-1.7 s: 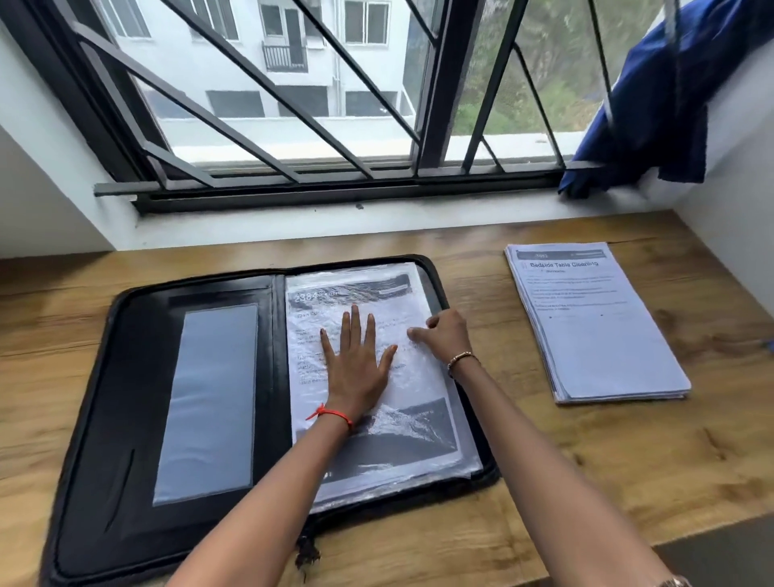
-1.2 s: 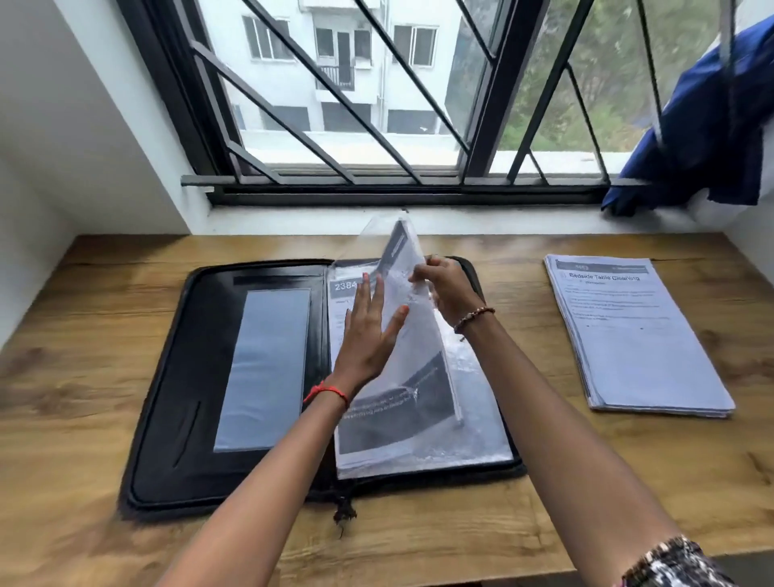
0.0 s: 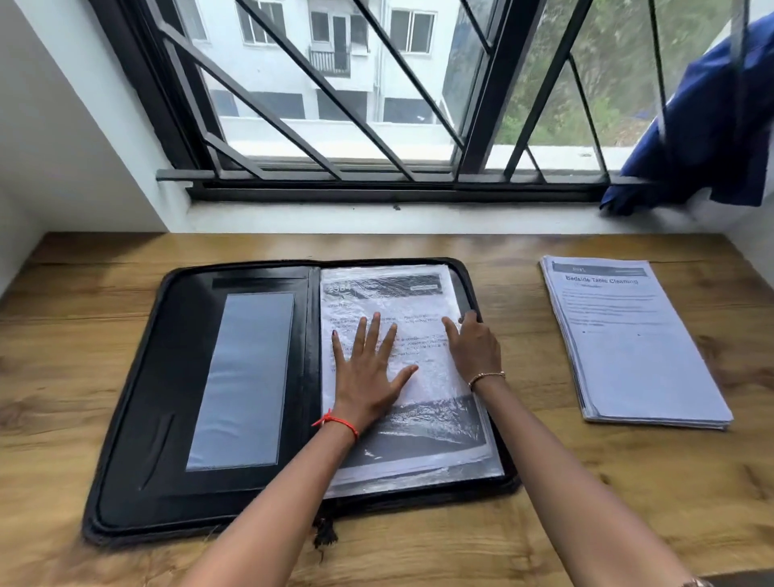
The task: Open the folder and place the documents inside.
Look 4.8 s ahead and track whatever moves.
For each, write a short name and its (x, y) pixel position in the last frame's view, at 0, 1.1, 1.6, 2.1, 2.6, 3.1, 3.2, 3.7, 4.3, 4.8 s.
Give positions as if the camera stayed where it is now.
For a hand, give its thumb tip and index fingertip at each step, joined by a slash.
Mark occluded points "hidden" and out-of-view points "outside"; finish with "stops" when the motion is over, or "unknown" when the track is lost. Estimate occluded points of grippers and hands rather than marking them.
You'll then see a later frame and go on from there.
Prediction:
clear plastic sleeve with printed pages: (405, 375) (396, 369) (304, 362) (220, 410) (249, 388) (245, 375) stops
left hand: (416, 366)/(394, 316) (383, 340)/(357, 304) (254, 306)/(275, 303) (147, 386)/(161, 372) (182, 353)/(162, 332) (229, 357)/(199, 328) (233, 350)/(198, 327) (428, 282)/(407, 260) (567, 303)/(563, 300) (573, 298)/(558, 292)
right hand: (447, 316)/(465, 321) (424, 332)/(429, 312) (269, 290)/(286, 267) (188, 319)/(208, 311) (259, 355)/(306, 316) (272, 355)/(305, 312) (276, 348)/(311, 308) (505, 296)/(520, 284) (653, 321)/(664, 318) (648, 320)/(659, 319)

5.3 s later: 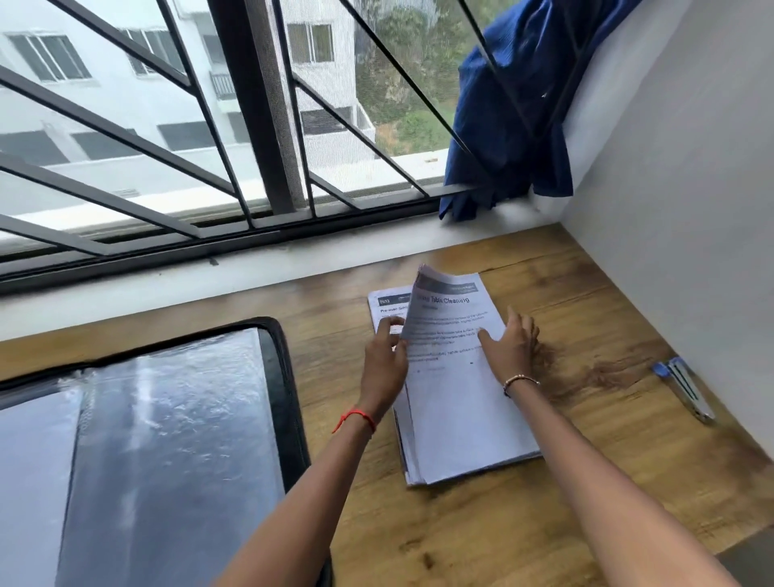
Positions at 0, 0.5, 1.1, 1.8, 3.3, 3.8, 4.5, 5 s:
Bedside Table Cleaning document: (460, 373) (336, 369) (265, 393) (236, 300) (43, 260) (102, 264) (136, 278) (105, 286)
left hand: (401, 338)/(407, 324) (256, 352)/(253, 331) (111, 400)/(120, 377) (119, 376)/(119, 370) (110, 376)/(111, 376) (113, 370)/(119, 370) (136, 363)/(145, 363) (174, 354)/(180, 354)
right hand: (480, 330)/(507, 310) (362, 345)/(356, 331) (274, 370)/(276, 339) (247, 301)/(259, 275) (92, 244)/(71, 224) (137, 248)/(133, 237) (200, 286)/(180, 271) (167, 298)/(155, 284)

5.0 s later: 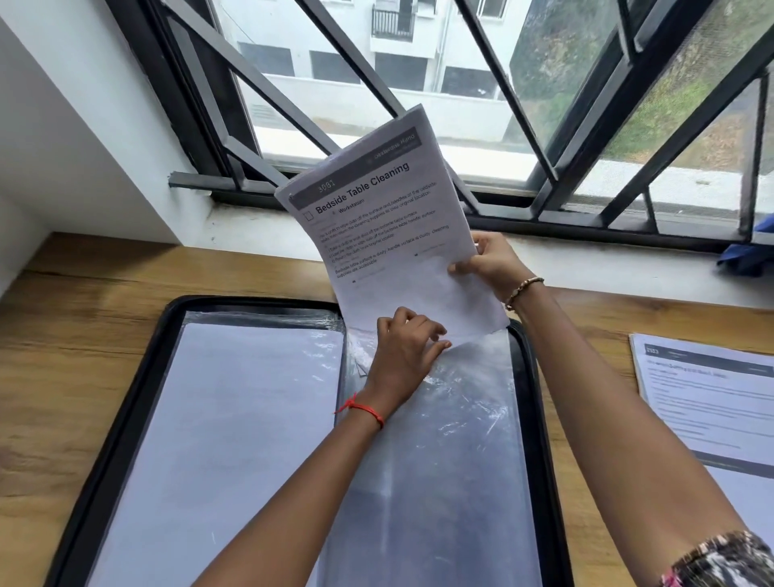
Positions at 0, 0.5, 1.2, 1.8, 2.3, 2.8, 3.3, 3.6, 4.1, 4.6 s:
Bedside Table Cleaning document: (397, 242) (410, 259) (433, 270) (430, 297) (429, 346) (426, 353) (429, 390) (427, 403) (427, 482) (429, 495)
left hand: (450, 339)/(442, 335) (476, 346)/(472, 348) (476, 327)/(474, 328) (477, 335)/(474, 336) (478, 334)/(475, 337) (428, 337)/(435, 332) (431, 336)/(436, 331) (400, 332)/(402, 332) (402, 330)/(405, 330) (395, 330)/(395, 325)
right hand: (451, 275)/(444, 257) (460, 302)/(458, 287) (468, 317)/(466, 298) (468, 291)/(472, 295) (487, 321)/(495, 319) (479, 278)/(476, 269) (448, 289)/(447, 273) (430, 286)/(425, 287) (426, 350)/(423, 336) (440, 304)/(450, 323)

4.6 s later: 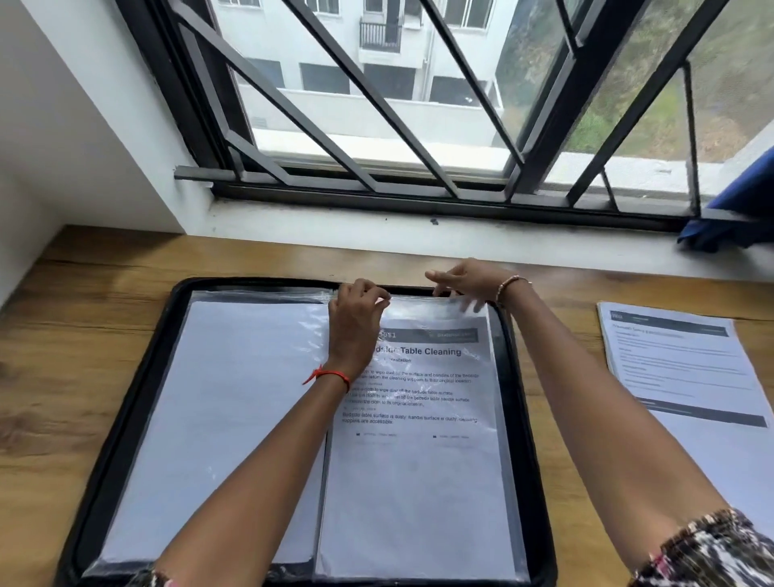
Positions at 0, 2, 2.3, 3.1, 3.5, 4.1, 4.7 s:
clear plastic sleeve: (418, 430) (241, 417) (256, 413) (241, 399) stops
Pre-wash Sorting document: (699, 409) (699, 409) (699, 409) (699, 409) (699, 409) (662, 414) (695, 411)
left hand: (384, 301)/(385, 297) (154, 410)/(169, 377) (158, 389)/(154, 363) (339, 323)/(311, 300) (584, 354)/(584, 351) (634, 379)/(631, 384) (660, 381)/(654, 396)
right hand: (424, 275)/(434, 295) (254, 412)/(247, 377) (279, 399)/(314, 351) (481, 349)/(490, 326) (699, 398)/(701, 390) (746, 418)/(755, 411) outside

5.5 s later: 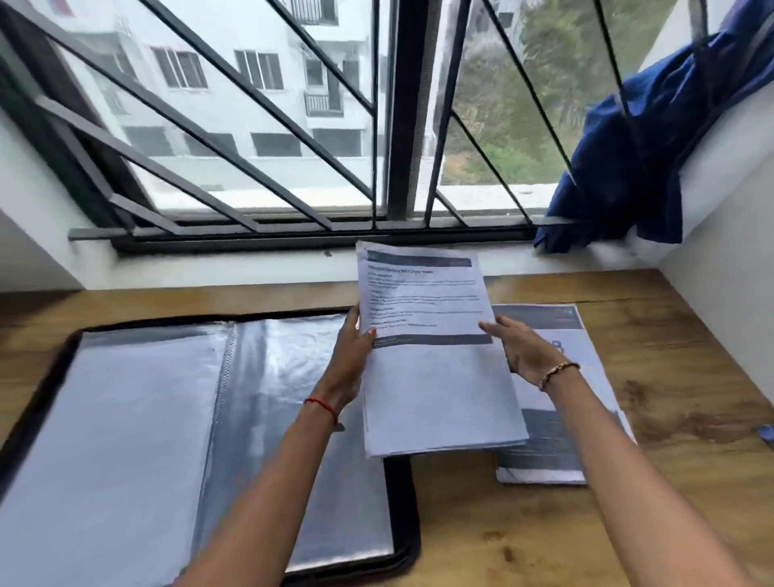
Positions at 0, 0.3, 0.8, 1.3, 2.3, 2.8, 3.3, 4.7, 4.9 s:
Pre-wash Sorting document: (435, 349) (372, 339) (362, 258) (358, 247) (270, 220) (259, 225) (249, 236) (295, 307) (299, 313)
left hand: (379, 326)/(378, 300) (299, 316)/(307, 302) (254, 334)/(258, 323) (259, 335)/(254, 331) (255, 330)/(251, 329) (253, 327)/(253, 328) (281, 318)/(281, 322) (334, 304)/(334, 301) (323, 319)/(326, 303)
right hand: (477, 324)/(470, 320) (402, 339)/(400, 313) (381, 277)/(393, 256) (378, 268)/(393, 248) (303, 217)/(300, 195) (297, 223)/(290, 200) (285, 235)/(279, 221) (320, 302)/(314, 291) (328, 261)/(330, 260)

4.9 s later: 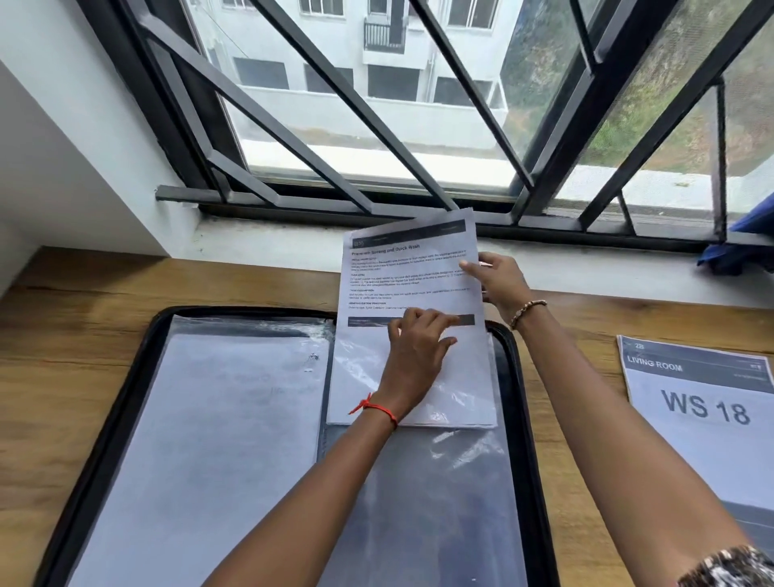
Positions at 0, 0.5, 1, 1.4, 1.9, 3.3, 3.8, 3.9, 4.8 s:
clear plastic sleeve: (421, 460) (421, 460) (421, 460) (421, 460) (421, 460) (416, 475) (227, 506) (218, 494) (221, 478)
Pre-wash Sorting document: (411, 321) (415, 383) (414, 405) (412, 454) (414, 490) (414, 496) (209, 542) (204, 520) (221, 484)
left hand: (448, 338)/(454, 318) (421, 334)/(427, 330) (420, 338)/(426, 334) (418, 343)/(424, 328) (400, 366)/(383, 320) (405, 461)/(389, 414) (175, 459)/(205, 452) (147, 474)/(163, 448) (241, 428)/(214, 388)
right hand: (459, 263)/(456, 260) (464, 314)/(463, 311) (423, 292)/(417, 297) (424, 323)/(416, 317) (414, 349)/(422, 346) (433, 442)/(427, 423) (214, 408)/(203, 435) (225, 406)/(210, 419) (275, 459)/(293, 403)

